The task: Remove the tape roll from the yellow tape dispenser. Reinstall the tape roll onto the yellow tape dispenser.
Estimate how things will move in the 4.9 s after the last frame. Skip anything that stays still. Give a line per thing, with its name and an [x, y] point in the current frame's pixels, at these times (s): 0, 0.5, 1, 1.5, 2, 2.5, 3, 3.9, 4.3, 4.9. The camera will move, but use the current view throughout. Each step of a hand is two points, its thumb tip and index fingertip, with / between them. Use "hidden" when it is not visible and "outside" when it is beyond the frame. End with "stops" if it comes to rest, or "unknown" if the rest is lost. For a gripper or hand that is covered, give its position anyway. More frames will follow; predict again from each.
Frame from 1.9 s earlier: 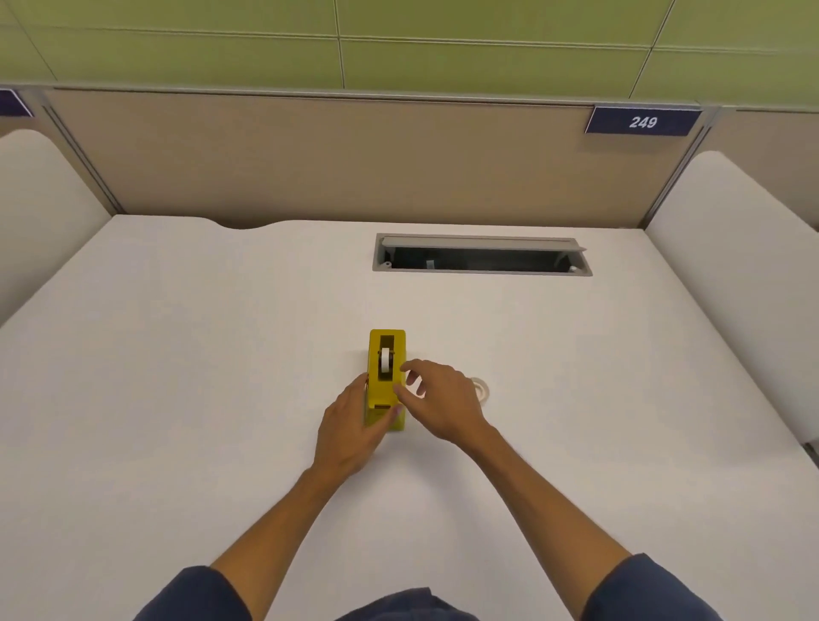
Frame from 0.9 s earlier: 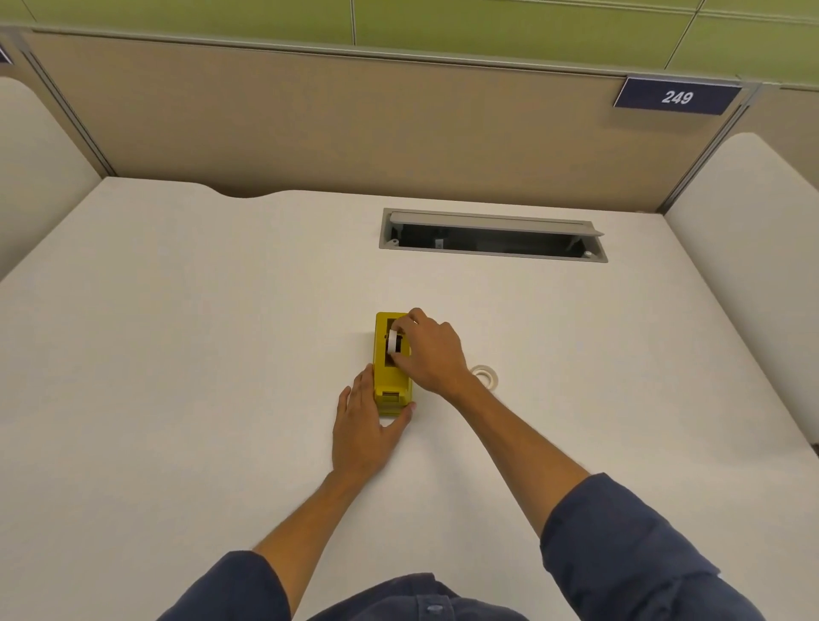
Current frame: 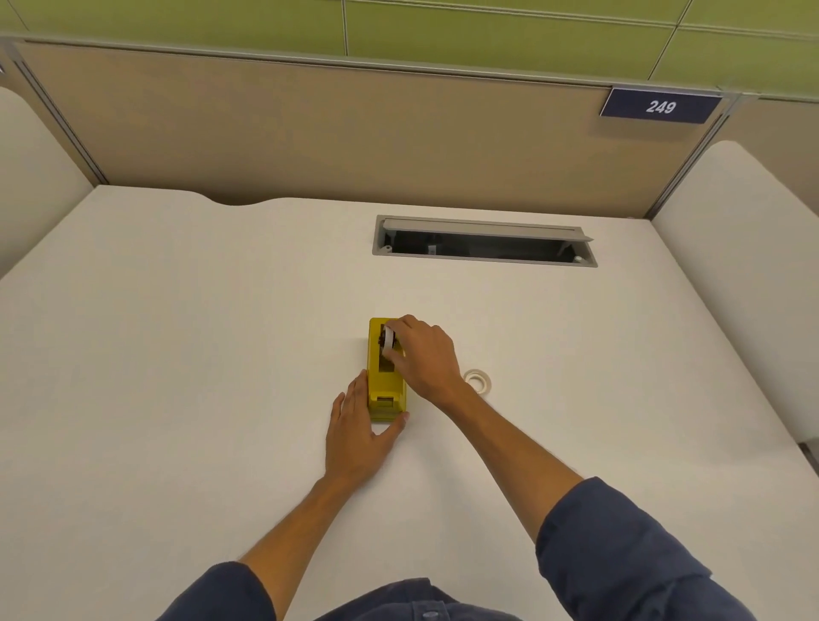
small white tape roll: [388, 338] [395, 354] [405, 364] [414, 372] [439, 370] [441, 381] [443, 384] [448, 391] stops
black tape spindle: [384, 339] [389, 354] [397, 362] [404, 367] [392, 362] [393, 365] [409, 372] [408, 383] [407, 381] [421, 377]
clear tape roll: [476, 382] [476, 382] hidden hidden hidden hidden hidden [476, 383] [471, 374] [454, 376]
left hand: [404, 412]/[369, 373] [376, 370]/[373, 349] [393, 368]/[395, 347] [402, 371]/[403, 356] [385, 364]/[385, 343] [386, 368]/[388, 349] [399, 384]/[404, 357] [400, 390]/[405, 367] [399, 390]/[404, 365] [414, 385]/[419, 361]
right hand: [387, 346]/[389, 324] [390, 368]/[392, 338] [399, 379]/[401, 348] [404, 386]/[408, 355] [429, 384]/[438, 359] [432, 390]/[437, 356] [419, 359]/[409, 377] [463, 397]/[474, 363] [465, 377]/[473, 357] [453, 388]/[452, 355]

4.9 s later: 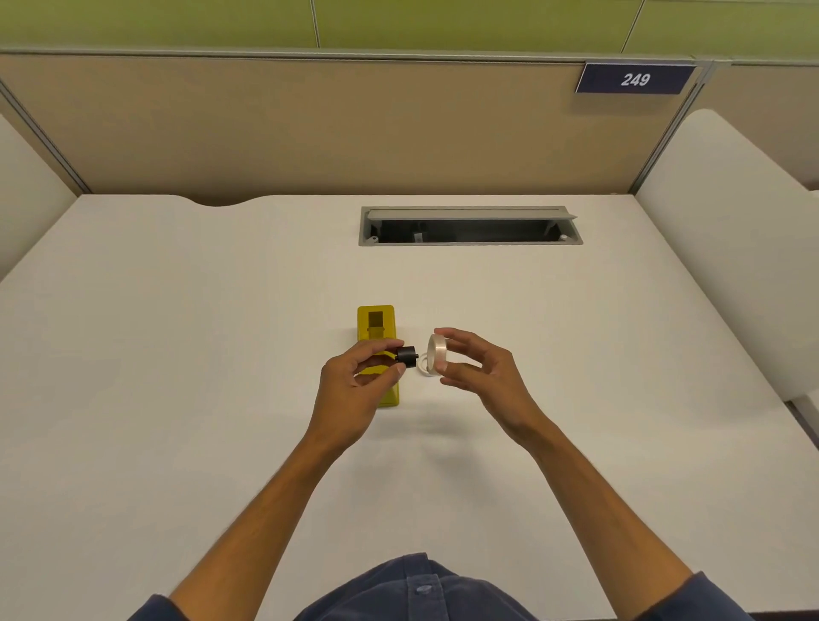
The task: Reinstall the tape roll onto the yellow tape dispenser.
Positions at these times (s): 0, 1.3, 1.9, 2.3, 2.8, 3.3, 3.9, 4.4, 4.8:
black tape spindle: [406, 356] [410, 356] [407, 352] [403, 352] [384, 332] hidden hidden hidden hidden
clear tape roll: [438, 353] [415, 356] [415, 353] [408, 352] [390, 332] [375, 319] stops
left hand: [399, 365]/[403, 341] [410, 369]/[410, 341] [420, 377]/[405, 334] [417, 372]/[406, 332] [394, 347]/[391, 317] [377, 338]/[375, 306] [374, 341]/[377, 312] [367, 344]/[373, 311] [366, 347]/[375, 315]
right hand: [439, 365]/[436, 333] [411, 367]/[423, 333] [404, 352]/[419, 354] [403, 351]/[416, 355] [385, 330]/[394, 338] [372, 318]/[381, 334] [374, 321]/[382, 338] stops

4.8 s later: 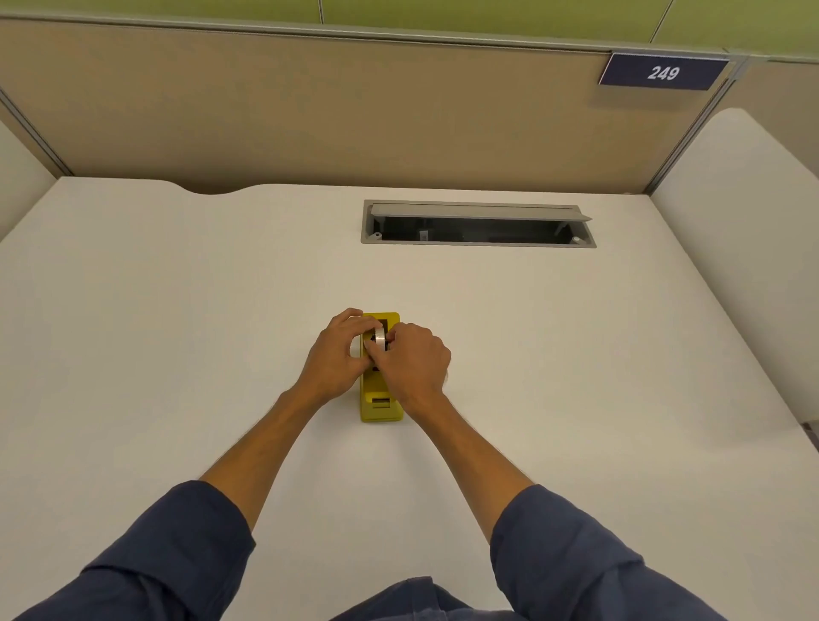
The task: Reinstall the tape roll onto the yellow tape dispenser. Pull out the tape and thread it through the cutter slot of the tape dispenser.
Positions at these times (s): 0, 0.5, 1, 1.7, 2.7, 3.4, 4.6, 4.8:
left hand: [369, 359]/[379, 324] [370, 364]/[380, 330] [383, 352]/[385, 330] [386, 355]/[383, 329] [381, 360]/[380, 330] [370, 395]/[376, 354] [372, 395]/[373, 385] [377, 382]/[381, 386]
right hand: [376, 338]/[388, 352] [374, 345]/[385, 348] [382, 339]/[380, 332] [383, 339]/[374, 331] [381, 358]/[381, 349] [384, 370]/[384, 369] [383, 409]/[385, 402] [385, 409]/[386, 398]

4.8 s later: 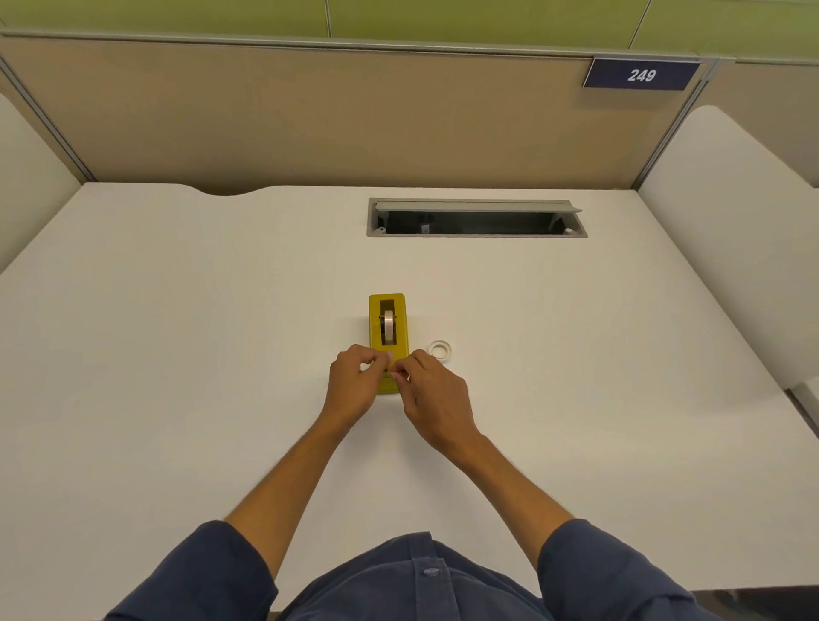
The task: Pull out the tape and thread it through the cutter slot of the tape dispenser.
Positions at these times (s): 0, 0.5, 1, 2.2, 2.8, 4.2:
left hand: [387, 351]/[390, 356] [392, 345]/[394, 354] [394, 335]/[393, 357] [389, 330]/[390, 310] stops
right hand: [396, 371]/[396, 364] [395, 372]/[394, 361] [396, 370]/[396, 362] [406, 328]/[405, 328] [399, 295]/[400, 290] [394, 296]/[396, 292]

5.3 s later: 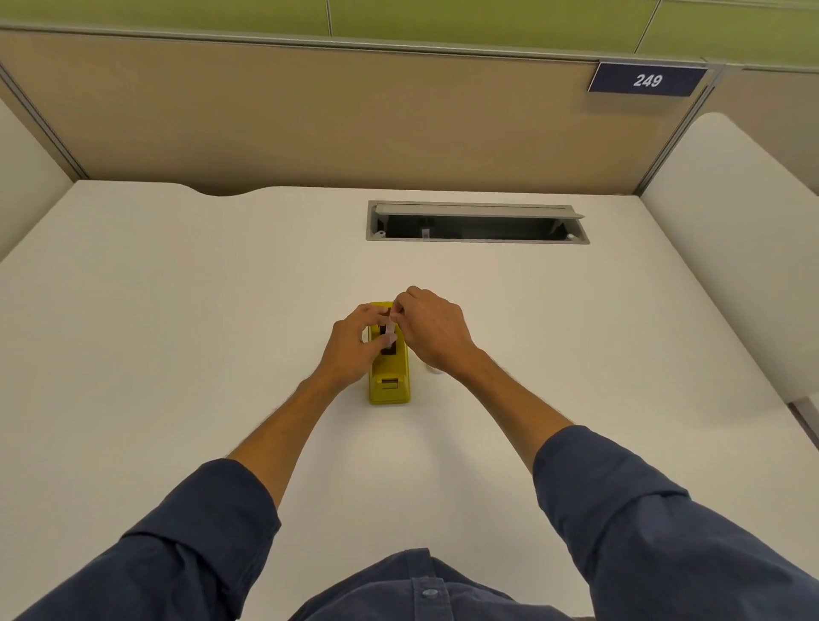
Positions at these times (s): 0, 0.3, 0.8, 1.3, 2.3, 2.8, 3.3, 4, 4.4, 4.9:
left hand: [394, 334]/[395, 324] [392, 338]/[392, 313] [392, 331]/[393, 320] [392, 335]/[395, 318] [395, 335]/[394, 317] [391, 336]/[392, 317] [393, 334]/[395, 318] [393, 335]/[392, 318] [392, 339]/[391, 308] [383, 352]/[374, 305]
right hand: [393, 312]/[397, 309] [391, 313]/[396, 310] [389, 319]/[395, 315] [391, 322]/[396, 321] [392, 321]/[393, 320] [397, 344]/[400, 339] [400, 340]/[393, 321] [401, 348]/[397, 339] [390, 345]/[394, 312] [383, 345]/[387, 317]

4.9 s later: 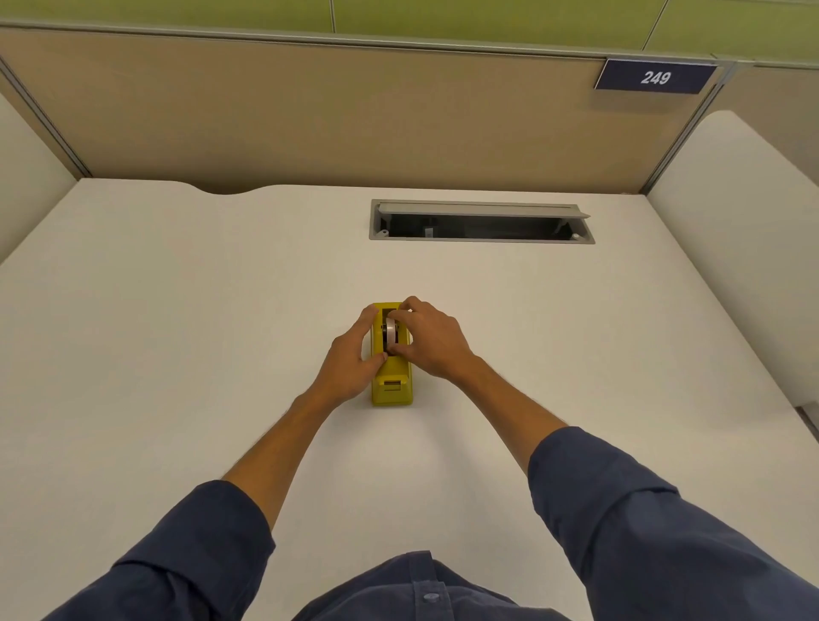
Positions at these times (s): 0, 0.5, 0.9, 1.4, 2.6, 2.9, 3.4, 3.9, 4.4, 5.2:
black tape spindle: [390, 333] [388, 330] [385, 317] [390, 316] [389, 317] [391, 322] [393, 324] [392, 329] [387, 331] [385, 333]
clear tape roll: [390, 333] [392, 330] [390, 317] [390, 315] [393, 317] [389, 321] [388, 322] [389, 327] [390, 331] [392, 336]
left hand: [386, 353]/[376, 306] [386, 350]/[381, 309] [397, 338]/[388, 306] [390, 328]/[390, 307] [397, 335]/[391, 305] [386, 343]/[388, 308] [388, 340]/[388, 312] [387, 346]/[392, 318] [393, 336]/[394, 316] [396, 339]/[395, 316]
right hand: [386, 345]/[390, 317] [392, 335]/[391, 313] [383, 330]/[390, 312] [398, 303]/[398, 292] [389, 318]/[396, 322] [386, 319]/[392, 329] [390, 322]/[396, 338] [390, 332]/[397, 341] [396, 330]/[396, 320] [394, 317]/[391, 322]

